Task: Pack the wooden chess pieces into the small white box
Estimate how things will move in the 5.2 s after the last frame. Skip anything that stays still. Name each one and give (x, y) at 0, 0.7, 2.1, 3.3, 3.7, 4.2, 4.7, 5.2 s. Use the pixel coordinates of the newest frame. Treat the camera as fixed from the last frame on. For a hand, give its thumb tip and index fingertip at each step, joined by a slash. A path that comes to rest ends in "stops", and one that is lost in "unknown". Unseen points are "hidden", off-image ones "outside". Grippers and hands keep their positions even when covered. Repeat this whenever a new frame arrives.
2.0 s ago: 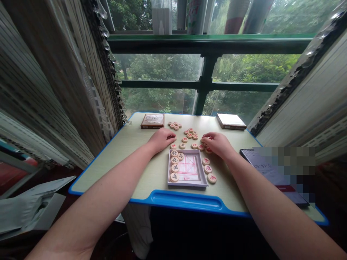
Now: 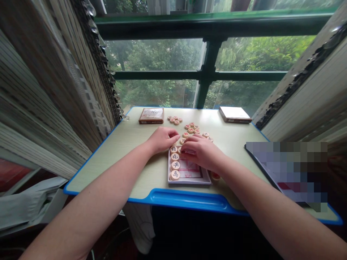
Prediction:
round wooden chess piece with black character: hidden hidden hidden hidden hidden (171, 139) (166, 130) (170, 133)
left hand: (180, 136)/(179, 139) (179, 135)/(177, 139) (178, 136)/(178, 139) (177, 135)/(176, 137) (171, 134)/(177, 133) (168, 141)/(178, 138) (161, 131)/(171, 126) (166, 132)/(170, 132)
right hand: (181, 153)/(181, 152) (185, 153)/(180, 147) (179, 166)/(182, 168) (182, 158)/(181, 161) (188, 148)/(188, 152) (190, 145)/(189, 148) (206, 135)/(199, 134) (206, 138)/(200, 138)

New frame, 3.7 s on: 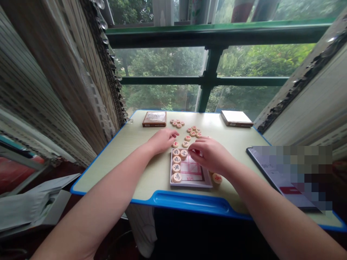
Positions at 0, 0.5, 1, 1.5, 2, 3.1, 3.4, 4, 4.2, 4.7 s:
round wooden chess piece with black character: hidden (173, 142) (169, 133) (172, 136) (166, 135) (189, 141) (193, 153) (189, 164) (187, 162) (184, 162)
left hand: (173, 137)/(179, 136) (170, 144)/(180, 142) (163, 134)/(173, 130) (169, 135)/(172, 135) (168, 135)/(165, 136) (191, 147)/(191, 131) (185, 138)/(187, 131) (179, 143)/(181, 146) stops
right hand: (190, 151)/(190, 155) (192, 148)/(191, 151) (208, 138)/(201, 138) (207, 141)/(201, 141) (209, 139)/(206, 140) (192, 139)/(191, 141) (195, 151)/(193, 151) (191, 166)/(195, 164) (189, 165)/(190, 165) (188, 164)/(186, 165)

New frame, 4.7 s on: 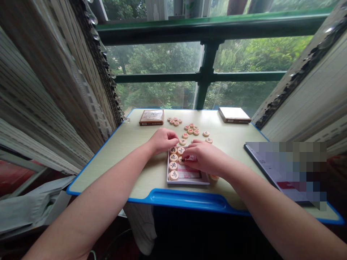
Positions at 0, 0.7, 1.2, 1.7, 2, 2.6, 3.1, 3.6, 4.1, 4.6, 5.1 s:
round wooden chess piece with black character: (209, 140) (209, 140) (209, 140) (208, 140) (208, 139) (197, 133) (191, 137) (185, 160) (185, 161) (182, 161) (181, 159)
right hand: (186, 162)/(184, 162) (187, 154)/(186, 154) (213, 138)/(211, 138) (208, 140)/(208, 139) (207, 141)/(207, 138) (196, 135)/(198, 134) (190, 143)/(188, 136) (187, 167)/(183, 161) (185, 168)/(184, 163) (180, 166)/(184, 162) (183, 162)/(183, 162)

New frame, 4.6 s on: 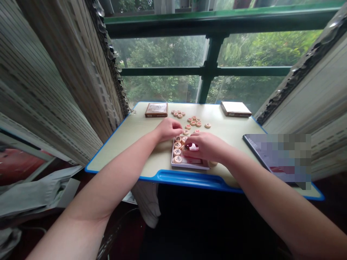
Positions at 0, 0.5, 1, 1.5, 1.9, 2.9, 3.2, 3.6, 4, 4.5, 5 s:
round wooden chess piece with black character: (208, 126) (208, 126) (208, 126) (209, 126) (209, 127) (188, 159) (187, 158) (185, 155) stops
round wooden chess piece with black character: (186, 132) (186, 132) (186, 132) (186, 132) (186, 132) (186, 132) (186, 132) (186, 132) (186, 132) (187, 132) (196, 132)
left hand: (183, 132)/(182, 134) (183, 132)/(182, 134) (183, 132)/(182, 134) (169, 121)/(176, 119) (168, 125)/(175, 124) (173, 127)/(178, 129) (173, 127)/(178, 129) (174, 127)/(178, 129) (173, 127)/(178, 129) (175, 127)/(179, 129) (176, 127)/(180, 129)
right hand: (184, 152)/(188, 149) (186, 149)/(187, 149) (190, 140)/(190, 141) (211, 126)/(207, 125) (208, 126)/(208, 125) (193, 159)/(192, 159) (191, 158)/(191, 158) (191, 156)/(189, 157) (196, 132)/(192, 134) (196, 131)/(186, 133) (204, 130)/(195, 132)

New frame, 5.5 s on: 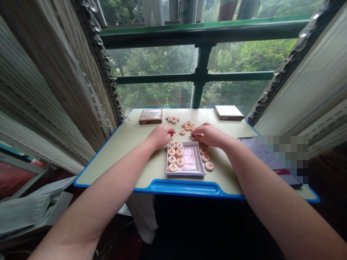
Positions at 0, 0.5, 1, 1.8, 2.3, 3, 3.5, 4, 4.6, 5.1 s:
round wooden chess piece with black character: (193, 136) (196, 129) (188, 139) (181, 160) stops
round wooden chess piece with black character: hidden hidden hidden hidden hidden hidden (194, 129) (201, 130) (198, 132) (197, 131)
left hand: (169, 133)/(174, 134) (169, 133)/(174, 135) (170, 132)/(174, 132) (170, 133)/(174, 130) (171, 133)/(173, 131) (171, 133)/(174, 131) (172, 133)/(174, 133) (170, 131)/(173, 131) (175, 132)/(176, 133) (178, 129)/(179, 130)
right hand: (196, 135)/(191, 137) (196, 131)/(193, 131) (189, 140)/(183, 137) (185, 165)/(183, 165) (183, 164)/(183, 166) (186, 140)/(189, 142) (194, 127)/(192, 125) (201, 126)/(200, 129) (198, 130)/(198, 131) (196, 130)/(198, 133)

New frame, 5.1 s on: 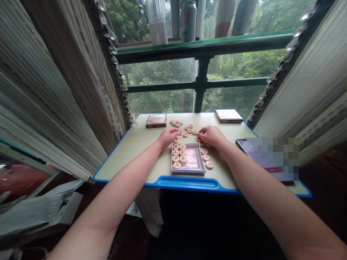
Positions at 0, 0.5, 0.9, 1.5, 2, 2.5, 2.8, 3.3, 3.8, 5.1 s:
round wooden chess piece with black character: (198, 134) (197, 130) (189, 161) (193, 164) (190, 166) (186, 167) (187, 167) (185, 168) (184, 168) (181, 170)
left hand: (181, 133)/(182, 134) (179, 137)/(181, 136) (180, 138)/(182, 137) (181, 139)/(182, 138) (183, 143)/(182, 143) (183, 144)/(181, 146) (183, 143)/(182, 146) (183, 143)/(182, 146) (183, 145)/(181, 147) (182, 144)/(180, 149)
right hand: (197, 134)/(199, 136) (195, 129)/(196, 128) (190, 165)/(186, 164) (198, 167)/(193, 164) (196, 167)/(196, 165) (193, 166)/(195, 170) (194, 166)/(194, 169) (191, 167)/(192, 169) (191, 167)/(192, 169) (184, 170)/(181, 175)

